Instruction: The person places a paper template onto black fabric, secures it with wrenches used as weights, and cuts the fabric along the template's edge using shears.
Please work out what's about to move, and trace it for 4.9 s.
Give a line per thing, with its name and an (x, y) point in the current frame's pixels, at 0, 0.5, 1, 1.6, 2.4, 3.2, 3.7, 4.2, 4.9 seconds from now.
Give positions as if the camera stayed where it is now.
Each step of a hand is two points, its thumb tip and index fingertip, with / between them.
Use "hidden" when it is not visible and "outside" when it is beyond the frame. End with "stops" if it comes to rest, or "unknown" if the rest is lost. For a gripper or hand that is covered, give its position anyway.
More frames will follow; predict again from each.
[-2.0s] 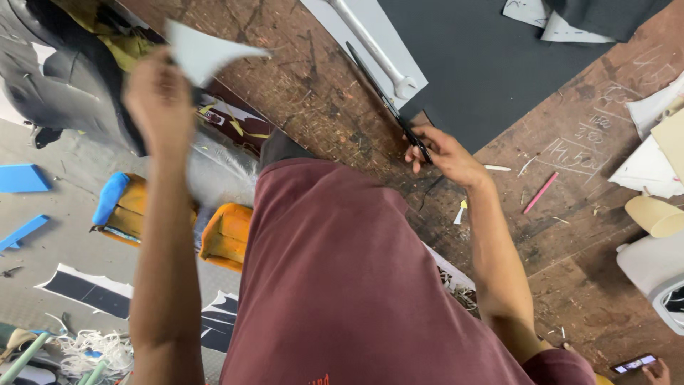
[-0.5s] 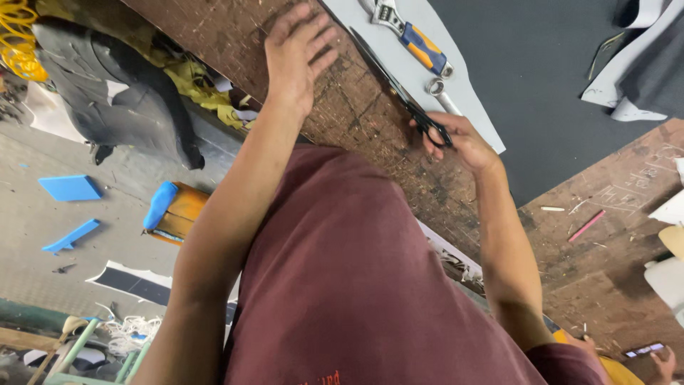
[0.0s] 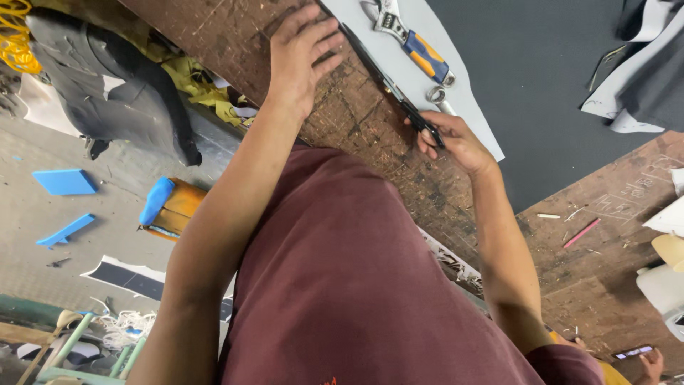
black-handled shears: (398, 93) (402, 96) (397, 93) (379, 79) (367, 66) (418, 169) (446, 221) (451, 203) (456, 194)
thin white trimmed strip: hidden hidden hidden (345, 72) (341, 68) (378, 48) (443, 83) stops
left hand: (320, 26)/(318, 9) (314, 32)/(314, 11) (320, 38)/(322, 25) (321, 40)/(325, 27) (320, 35)/(325, 29) (415, 80)/(427, 70) (483, 163)/(506, 157) stops
right hand: (424, 133)/(409, 124) (430, 137)/(413, 112) (418, 124)/(404, 107) (403, 112)/(390, 98) (384, 94)/(372, 80) (418, 214)/(418, 194) (431, 249)/(423, 232) (435, 228)/(430, 212) (435, 220)/(432, 205)

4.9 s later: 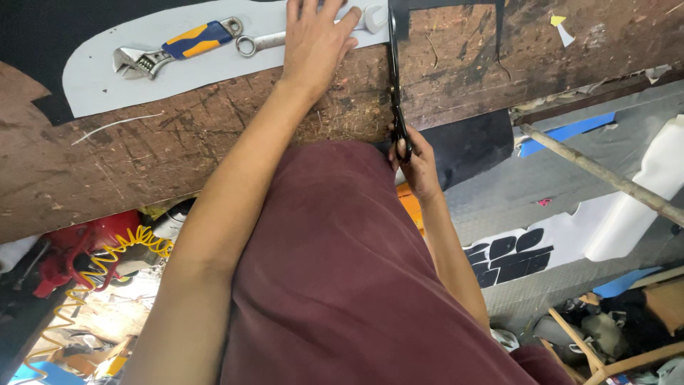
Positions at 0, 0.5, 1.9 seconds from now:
black-handled shears: (397, 94) (395, 85) outside
left hand: (354, 43)/(357, 9) (348, 42)/(351, 8) (370, 13)/outside
right hand: (399, 142)/(391, 128) (396, 132)/(389, 119) outside

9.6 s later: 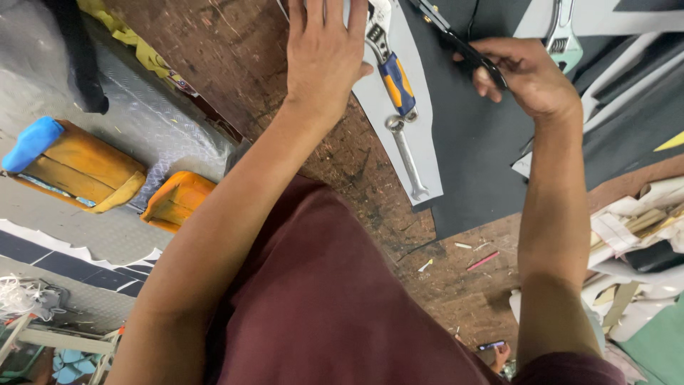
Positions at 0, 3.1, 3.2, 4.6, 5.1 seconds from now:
black-handled shears: (454, 41) outside (514, 60) (436, 181) (436, 181)
curved template with white and black sides: (390, 96) (390, 96) (390, 96) (343, 125) (339, 145)
silver combination wrench: (407, 158) (407, 158) (407, 158) (367, 194) hidden
left hand: (368, 64)/outside (367, 68)/outside (363, 63)/outside (344, 59)/(371, 40) (312, 139)/(342, 109)
right hand: (475, 73)/(463, 57) outside (485, 90)/(486, 69) (344, 173)/(363, 173) unknown

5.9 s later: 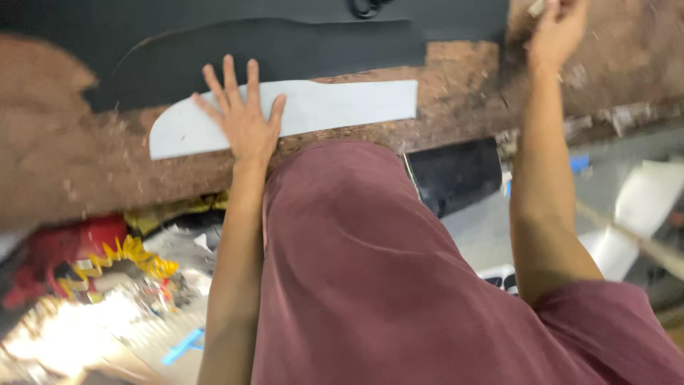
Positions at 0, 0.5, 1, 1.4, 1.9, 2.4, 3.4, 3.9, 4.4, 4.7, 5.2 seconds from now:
curved template with white and black sides: (289, 110) (266, 116) (250, 124) (258, 131) (248, 115) (247, 137) (247, 137) (247, 137) (251, 139) (268, 140) (249, 81)
white chalk stick: (538, 7) outside (299, 47) (286, 83) (270, 124) (164, 117) (117, 107) (152, 118) (252, 124) (315, 137) (339, 86)
left hand: (284, 98)/(250, 64) (214, 90)/(177, 71) (247, 128)/(206, 99) (218, 128)/(219, 112) (212, 146)/(210, 133) (213, 98)/(164, 84) (221, 106)/(164, 84) (223, 103)/(168, 82) (236, 152)/(196, 128) (232, 176)/(217, 157) unknown
right hand: outside (355, 4)/outside (280, 92)/(255, 80) (292, 121)/(292, 110) (324, 120)/(311, 118) (224, 93)/(213, 88) (188, 74)/(186, 70) (221, 86)/(222, 82) (328, 117)/(317, 104) (357, 132)/(353, 121) (351, 89)/(362, 68)

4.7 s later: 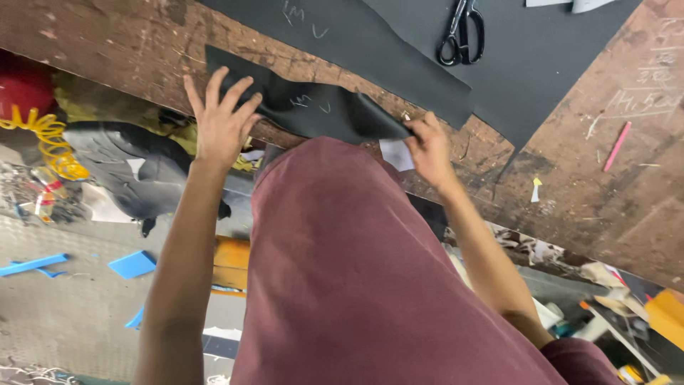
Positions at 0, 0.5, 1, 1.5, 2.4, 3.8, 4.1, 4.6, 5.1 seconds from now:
curved template with white and black sides: (310, 104) (329, 37) (341, 46) (359, 103) hidden hidden hidden hidden hidden
large black fabric sheet: (513, 59) (513, 59) (513, 59) (513, 59) (513, 59) outside outside outside outside
curved black fabric panel: (337, 37) (337, 37) (342, 73) (388, 114) hidden hidden hidden hidden hidden
white chalk stick: (407, 118) (458, 69) (504, 92) hidden hidden hidden hidden hidden hidden
right hand: (403, 137)/(404, 125) (423, 95)/(443, 81) (482, 85)/(492, 80) (351, 118)/(359, 101) unknown

